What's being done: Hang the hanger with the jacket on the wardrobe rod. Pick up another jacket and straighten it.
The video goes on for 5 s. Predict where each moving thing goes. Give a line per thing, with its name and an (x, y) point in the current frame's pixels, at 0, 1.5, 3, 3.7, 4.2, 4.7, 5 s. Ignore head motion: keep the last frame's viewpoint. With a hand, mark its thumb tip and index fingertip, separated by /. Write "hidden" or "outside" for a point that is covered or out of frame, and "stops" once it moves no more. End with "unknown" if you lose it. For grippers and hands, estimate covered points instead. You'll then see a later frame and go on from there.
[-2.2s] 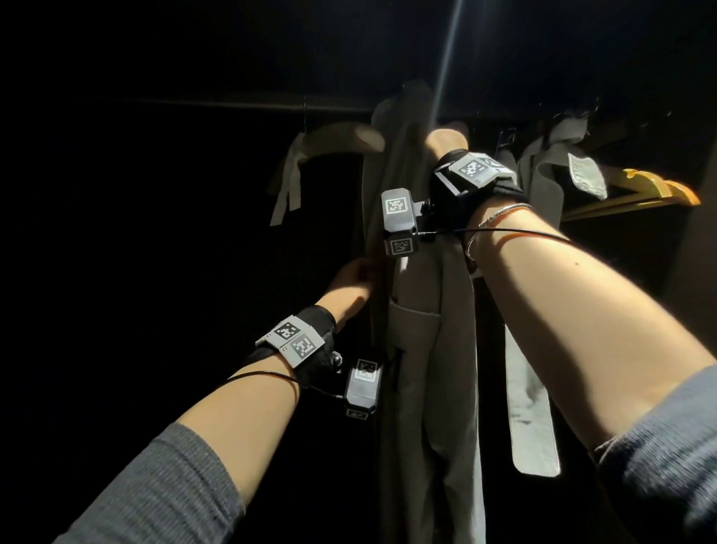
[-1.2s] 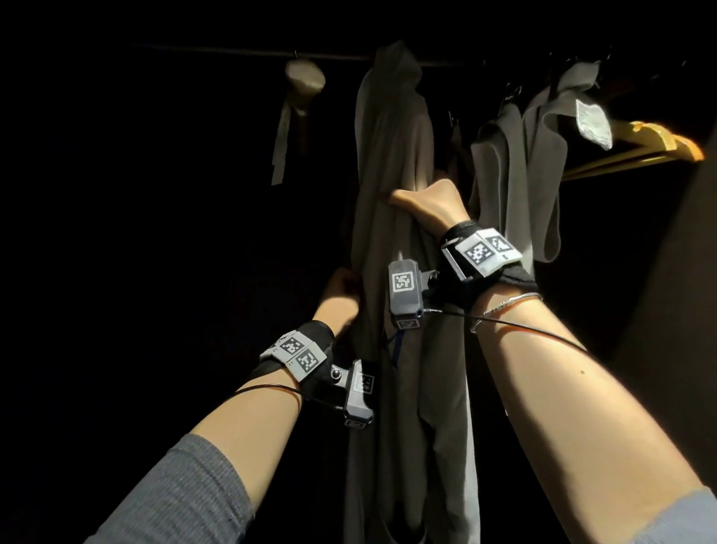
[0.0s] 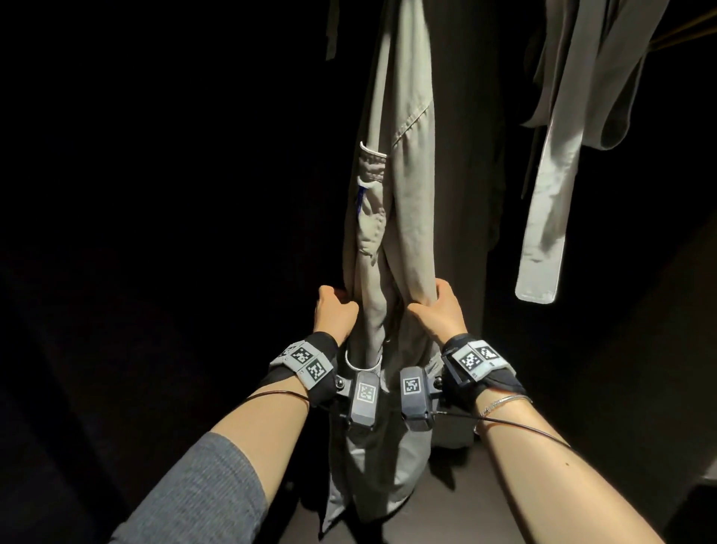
light grey jacket on a hanger: (394, 213) (146, 227) hidden hidden hidden hidden hidden
light grey jacket with white lining: hidden hidden (82, 375) (102, 314) (91, 328) (77, 332) (62, 332)
left hand: (349, 305)/(340, 297) (71, 347)/(78, 347) (84, 370)/(79, 367) (58, 324)/(12, 317) (41, 321)/(43, 325) (90, 323)/(91, 344) outside
right hand: (412, 306)/(419, 286) (95, 339)/(89, 344) (152, 343)/(145, 345) (114, 334)/(163, 320) (171, 298)/(177, 303) (203, 281)/(203, 277) (143, 281)/(160, 270)

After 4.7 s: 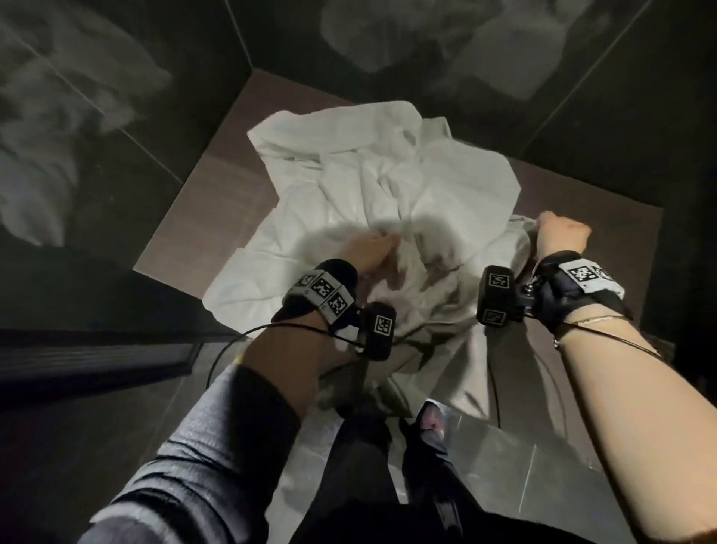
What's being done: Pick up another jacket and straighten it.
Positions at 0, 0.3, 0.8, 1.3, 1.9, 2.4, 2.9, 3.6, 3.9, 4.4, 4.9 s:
light grey jacket with white lining: (375, 236) (361, 231) (378, 244) (334, 252) (341, 238) (429, 238) (402, 214) (456, 233) (694, 341) hidden hidden
left hand: (398, 233)/(397, 262) (283, 195)/(276, 186) (366, 163)/(369, 201) (287, 212)/(292, 226) (274, 190)/(282, 173) (393, 224)/(386, 235) (300, 193)/(311, 193) (326, 67)/(351, 91) (594, 182)/(564, 278) unknown
right hand: (542, 225)/(541, 218) (474, 201)/(488, 188) (405, 226)/(406, 215) (337, 296)/(332, 272) (404, 192)/(410, 159) (422, 244)/(424, 255) (396, 236)/(400, 253) (546, 206)/(544, 235) outside unknown

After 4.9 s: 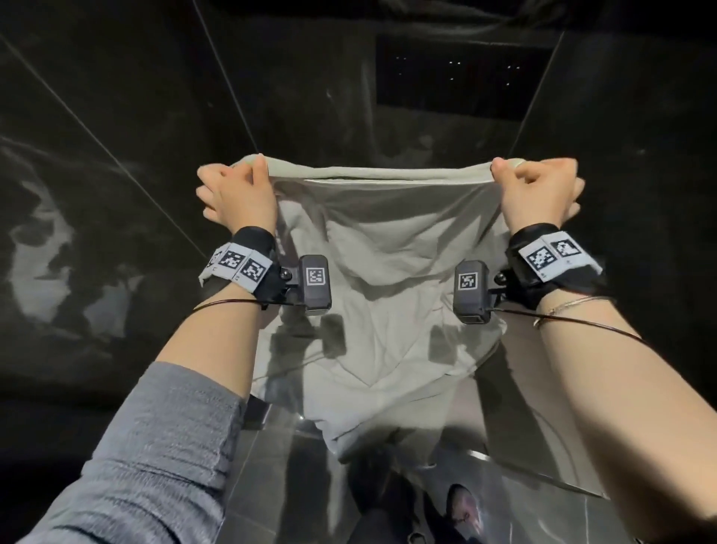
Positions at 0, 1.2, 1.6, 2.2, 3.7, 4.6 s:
light grey jacket with white lining: (381, 292) (533, 269) (574, 337) (641, 322) (475, 169) (540, 34)
left hand: (256, 160)/(253, 180) (480, 153)/(483, 137) (548, 184)/(532, 199) (523, 179)/(521, 184) (490, 105)/(484, 118) outside
right hand: (496, 160)/(503, 197) outside outside outside (491, 115)/(492, 112) outside

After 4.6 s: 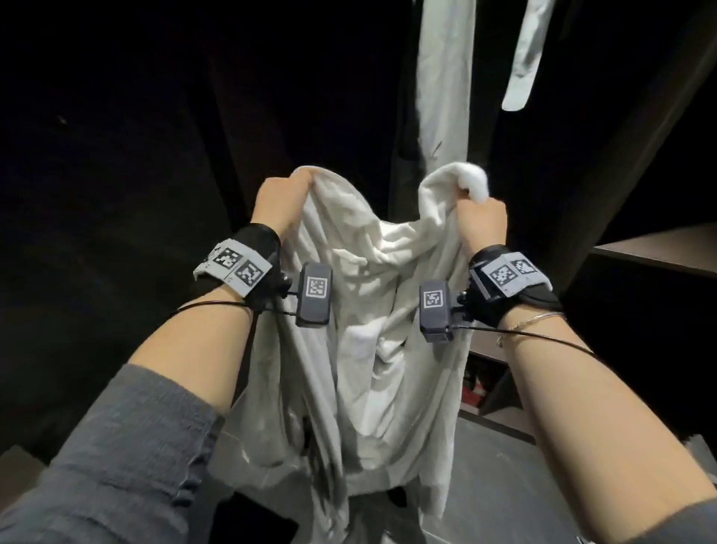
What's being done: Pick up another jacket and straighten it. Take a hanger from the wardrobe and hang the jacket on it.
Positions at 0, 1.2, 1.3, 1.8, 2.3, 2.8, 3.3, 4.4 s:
light grey jacket with white lining: (375, 331) (413, 278) (406, 294) (381, 318) (376, 395) (351, 493) outside outside
cream satin padded hanger: hidden hidden hidden (467, 40) (467, 40) (467, 40) (398, 345) (350, 489)
right hand: (475, 195)/(460, 203) (401, 166)/(400, 187) (423, 143)/(407, 190) (413, 209)/(409, 216) (407, 242)/(426, 246) (413, 294)/(405, 312) (403, 331)/(395, 341) (362, 520)/(361, 519)

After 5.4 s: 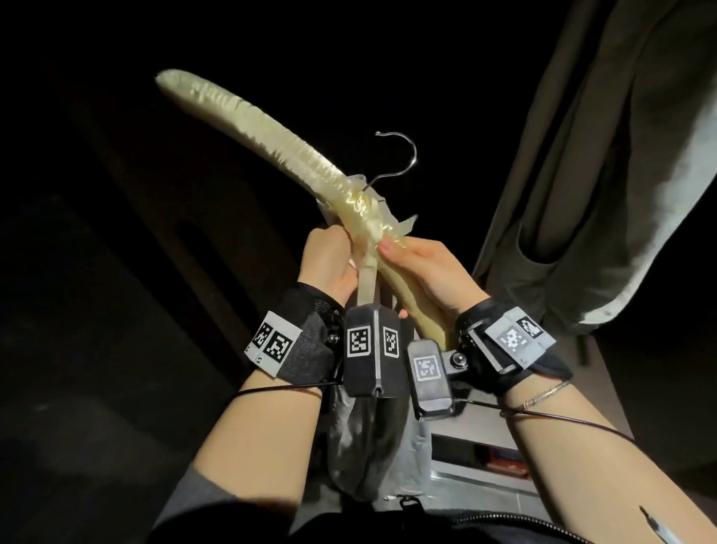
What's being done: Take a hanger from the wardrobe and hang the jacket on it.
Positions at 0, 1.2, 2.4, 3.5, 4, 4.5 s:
light grey jacket with white lining: (375, 415) (403, 343) (404, 344) (413, 339) (388, 320) (373, 326)
cream satin padded hanger: (356, 207) (502, 242) (466, 287) (432, 264) (386, 250) (358, 259)
left hand: (345, 232)/(353, 225) (339, 215)/(352, 224) (367, 208)/(358, 234) (406, 272)/(388, 211) (337, 233)/(351, 223) (315, 235)/(332, 228)
right hand: (375, 248)/(375, 263) (483, 273)/(475, 285) (459, 311)/(474, 308) (440, 283)/(451, 278) (472, 252)/(477, 222) (484, 252)/(474, 257)

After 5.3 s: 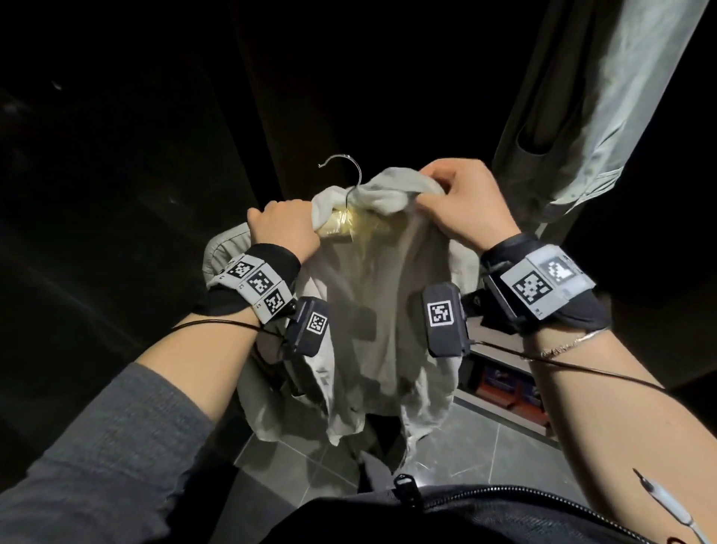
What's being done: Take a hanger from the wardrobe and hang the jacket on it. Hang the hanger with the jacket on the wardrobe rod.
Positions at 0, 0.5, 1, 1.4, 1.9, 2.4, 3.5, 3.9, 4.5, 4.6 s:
light grey jacket with white lining: (364, 314) (399, 262) (461, 172) (479, 64) outside outside (467, 31) (456, 92) (439, 154) (439, 170)
cream satin padded hanger: (347, 222) (390, 141) outside outside outside outside outside outside outside outside
left hand: (303, 227)/(305, 222) (342, 137)/(355, 132) (389, 22)/(373, 8) (500, 2)/outside outside outside outside outside (448, 8)/outside (447, 25)/outside
right hand: (410, 193)/(410, 200) (484, 187)/(495, 184) (556, 65)/(572, 71) outside outside outside outside outside outside outside

